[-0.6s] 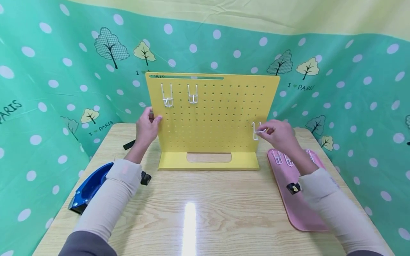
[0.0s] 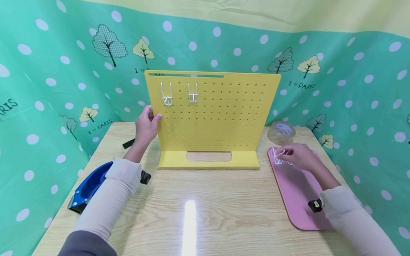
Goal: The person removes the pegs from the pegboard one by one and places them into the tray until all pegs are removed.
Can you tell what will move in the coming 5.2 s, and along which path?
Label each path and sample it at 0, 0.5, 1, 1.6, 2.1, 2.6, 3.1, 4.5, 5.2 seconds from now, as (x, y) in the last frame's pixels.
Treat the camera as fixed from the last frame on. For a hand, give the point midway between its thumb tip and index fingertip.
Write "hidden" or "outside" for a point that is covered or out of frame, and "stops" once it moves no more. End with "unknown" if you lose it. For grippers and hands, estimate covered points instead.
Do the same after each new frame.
white wire peg hook: (277, 156) (284, 170) (283, 172) stops
right hand: (277, 157) (283, 170) (282, 173) (285, 169) (283, 139) (251, 116) (216, 101) (190, 94) (191, 97)

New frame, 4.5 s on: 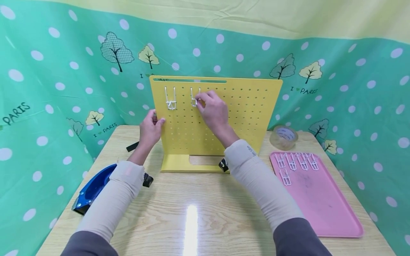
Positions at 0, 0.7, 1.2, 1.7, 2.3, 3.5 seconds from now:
white wire peg hook: (195, 100) (196, 102) (216, 112) (243, 124) (277, 136) (300, 176)
right hand: (193, 98) (194, 101) (215, 112) (242, 124) (277, 136) (300, 176)

